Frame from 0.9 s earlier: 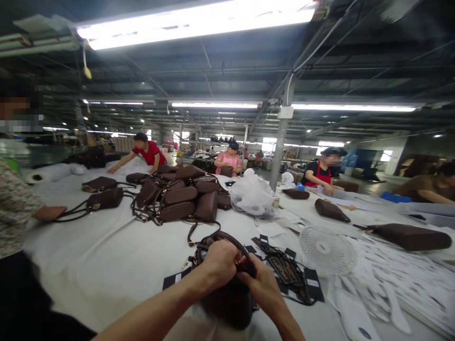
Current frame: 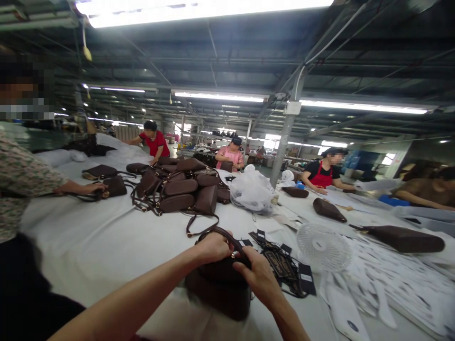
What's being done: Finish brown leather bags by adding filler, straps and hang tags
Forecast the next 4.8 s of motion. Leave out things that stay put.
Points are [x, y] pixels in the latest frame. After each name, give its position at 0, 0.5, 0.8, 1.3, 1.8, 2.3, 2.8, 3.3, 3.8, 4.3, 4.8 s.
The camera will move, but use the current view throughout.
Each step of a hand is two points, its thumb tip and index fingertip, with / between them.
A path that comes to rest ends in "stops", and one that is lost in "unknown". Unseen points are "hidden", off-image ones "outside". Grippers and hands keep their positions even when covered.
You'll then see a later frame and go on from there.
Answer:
brown leather bag with strap: [222, 282] [221, 285] [222, 288] [233, 276] [225, 270] [210, 276] [212, 271] [214, 267] [213, 270] [211, 271] [209, 273]
left hand: [227, 254]/[233, 253] [230, 250]/[235, 252] [227, 250]/[232, 252] [210, 255]/[215, 258] [201, 262]/[209, 240] [208, 267]/[215, 248] [212, 255]/[218, 247] [212, 250]/[209, 255] [209, 255]/[206, 259] [209, 259]/[213, 256] [210, 278]/[212, 256]
right hand: [239, 265]/[236, 260] [240, 264]/[239, 261] [241, 264]/[241, 262] [262, 267]/[263, 267] [254, 250]/[247, 242] [212, 252]/[215, 253] [223, 251]/[218, 251] [222, 249]/[219, 253] [220, 243]/[227, 248] [215, 246]/[223, 252] [211, 251]/[220, 256]

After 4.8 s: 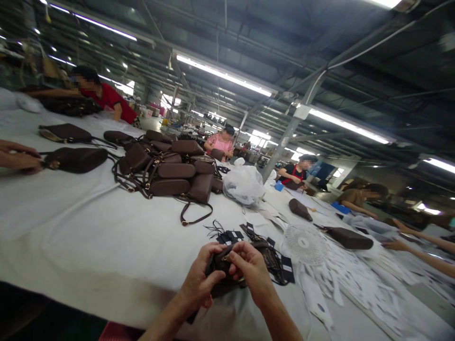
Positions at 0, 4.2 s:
brown leather bag with strap: [223, 271] [210, 262]
left hand: [221, 274]/[223, 253] [201, 239]/[201, 223]

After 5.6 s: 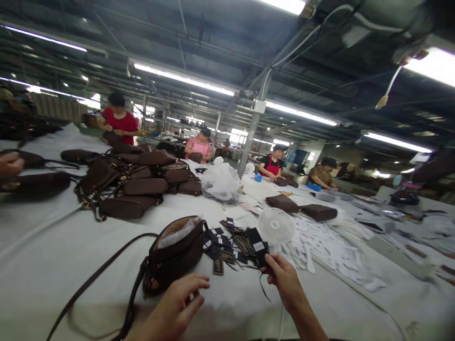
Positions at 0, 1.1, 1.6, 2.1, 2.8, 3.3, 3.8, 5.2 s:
brown leather bag with strap: [176, 254] [176, 254] [173, 256] [170, 258] [162, 266] [160, 269] [163, 265] [168, 256]
black hang tag with cord: [262, 254] hidden hidden hidden hidden hidden [149, 282] [132, 287]
left hand: [202, 297]/[210, 285] [176, 306]/[174, 324] unknown

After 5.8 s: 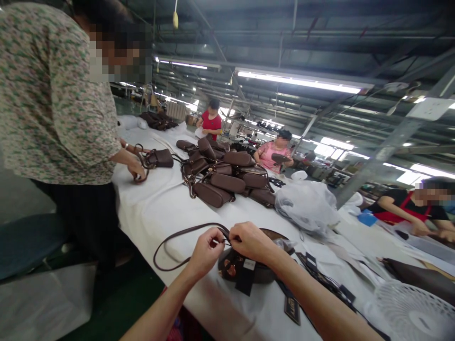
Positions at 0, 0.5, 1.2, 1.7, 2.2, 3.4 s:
black hang tag with cord: [246, 275] [218, 268] [229, 246] [236, 233] [226, 226] [194, 277]
left hand: [223, 245]/[222, 245] [229, 247]/[224, 245] [216, 247]/[221, 247] [220, 229]/[220, 237] [219, 232]/[217, 221] [183, 288]/[189, 281]
right hand: [236, 240]/[232, 247] [243, 248]/[233, 250] [234, 246]/[233, 244] [236, 236]/[235, 240] [232, 228]/[230, 230] [259, 255]/[258, 245]

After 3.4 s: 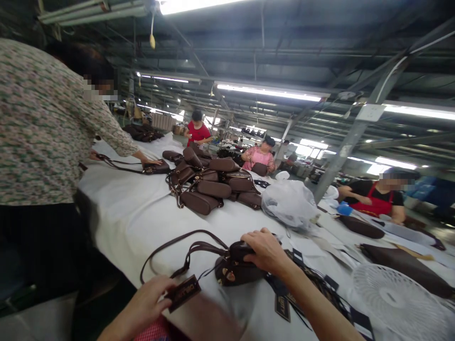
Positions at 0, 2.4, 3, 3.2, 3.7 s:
brown leather bag with strap: [242, 264] [234, 262] [220, 253] stops
left hand: [172, 306]/[178, 296] [234, 186]/[230, 189] [198, 177]/[195, 184] [237, 189]/[233, 199] [224, 191]/[222, 202]
right hand: [245, 259]/[244, 249] [289, 239]/[285, 219] [257, 247]/[258, 254] [249, 216]/[249, 224] [253, 210]/[250, 215]

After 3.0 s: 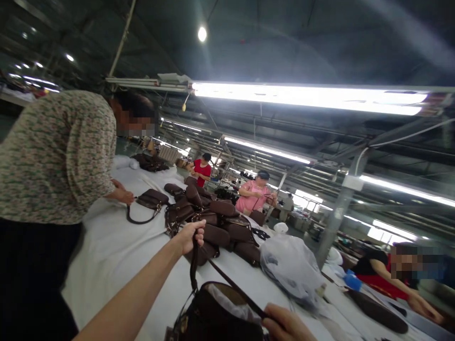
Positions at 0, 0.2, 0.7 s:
left hand: [205, 219]/[202, 226] [243, 240]/[238, 250] [231, 239]/[227, 251]
right hand: [260, 316]/[261, 328] [253, 272]/[253, 282] [257, 266]/[253, 271]

